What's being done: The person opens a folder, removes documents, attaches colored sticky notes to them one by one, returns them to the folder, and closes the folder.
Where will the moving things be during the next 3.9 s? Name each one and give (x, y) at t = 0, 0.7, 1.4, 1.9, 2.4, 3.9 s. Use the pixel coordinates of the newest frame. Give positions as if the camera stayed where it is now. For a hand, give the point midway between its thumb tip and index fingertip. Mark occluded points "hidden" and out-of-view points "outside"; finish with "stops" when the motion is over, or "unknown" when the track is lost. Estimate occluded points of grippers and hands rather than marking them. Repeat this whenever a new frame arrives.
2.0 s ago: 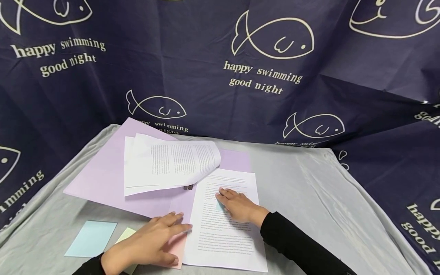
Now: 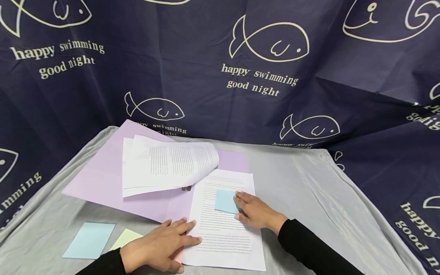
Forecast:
left hand: (189, 261) (189, 262) (190, 261) (189, 261) (189, 261) (195, 254)
right hand: (233, 208) (212, 209) (224, 210) (239, 212) (242, 213) (272, 220)

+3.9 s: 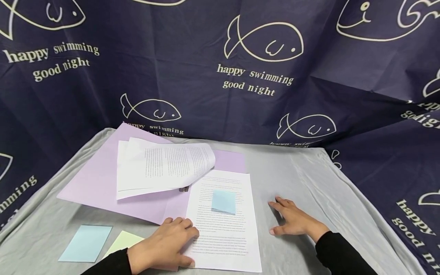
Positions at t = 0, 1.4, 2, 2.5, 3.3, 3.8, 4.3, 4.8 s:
printed sheet with blue note: (221, 222) (220, 209) (219, 202) (199, 171) (180, 156) (166, 164) (162, 168) (162, 168)
left hand: (192, 255) (186, 243) (182, 228) (156, 193) (130, 179) (117, 175) (113, 180) (111, 184)

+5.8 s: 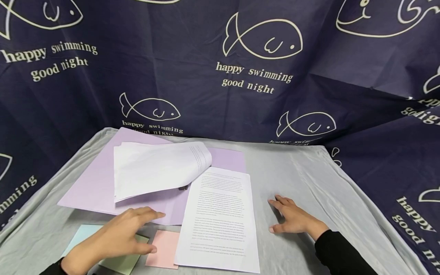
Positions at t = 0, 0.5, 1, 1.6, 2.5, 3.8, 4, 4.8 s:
pink sticky note pad: (164, 249) (164, 249) (164, 250) (163, 238) (183, 220) (213, 223) (213, 221) (217, 222)
left hand: (157, 235) (160, 259) (159, 255) (156, 243) (178, 226) (209, 226) (207, 221) (208, 221)

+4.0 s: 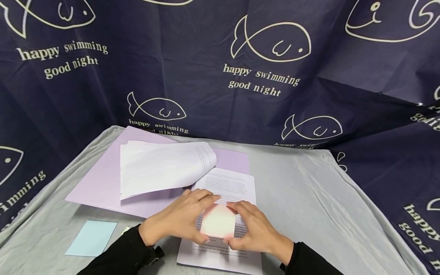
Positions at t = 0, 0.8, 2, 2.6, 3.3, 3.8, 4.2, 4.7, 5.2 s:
pink sticky note: hidden hidden (226, 206) (227, 206) (230, 201) (229, 200) (230, 197) (232, 195) (236, 192)
left hand: (211, 221) (212, 221) (211, 208) (210, 210) (208, 212) (207, 213) (206, 213) (204, 214) (202, 214)
right hand: (224, 224) (222, 228) (233, 213) (235, 210) (238, 203) (238, 202) (240, 200) (242, 199) (246, 196)

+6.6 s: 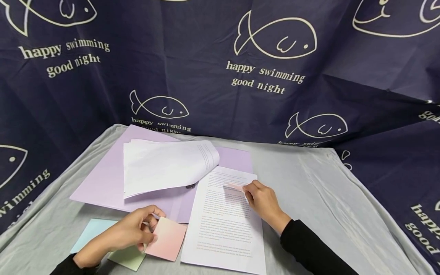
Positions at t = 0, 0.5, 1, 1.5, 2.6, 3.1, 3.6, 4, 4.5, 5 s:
pink sticky note pad: (166, 239) (162, 246) (166, 253) (170, 260) stops
pink sticky note: (234, 188) (233, 192) (232, 196) (232, 199) (225, 204) (225, 206) (226, 206) (231, 201) (233, 201) (229, 206)
left hand: (159, 232) (153, 241) (161, 245) (175, 250) (187, 253) (198, 247) stops
right hand: (245, 192) (242, 195) (242, 202) (240, 211) (222, 208) (221, 208) (221, 207) (234, 209) (240, 211) (223, 212)

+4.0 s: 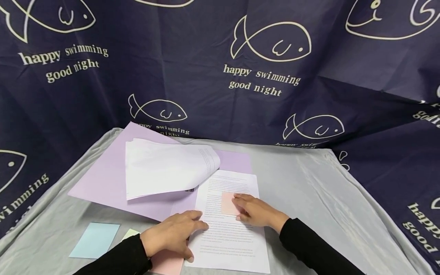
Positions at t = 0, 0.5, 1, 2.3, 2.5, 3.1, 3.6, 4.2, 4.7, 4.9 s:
left hand: (197, 248) (197, 249) (197, 248) (197, 249) (197, 249) (197, 249) (197, 248) (183, 219) (134, 181) (121, 178)
right hand: (233, 211) (239, 213) (222, 213) (242, 212) (244, 211) (269, 216) stops

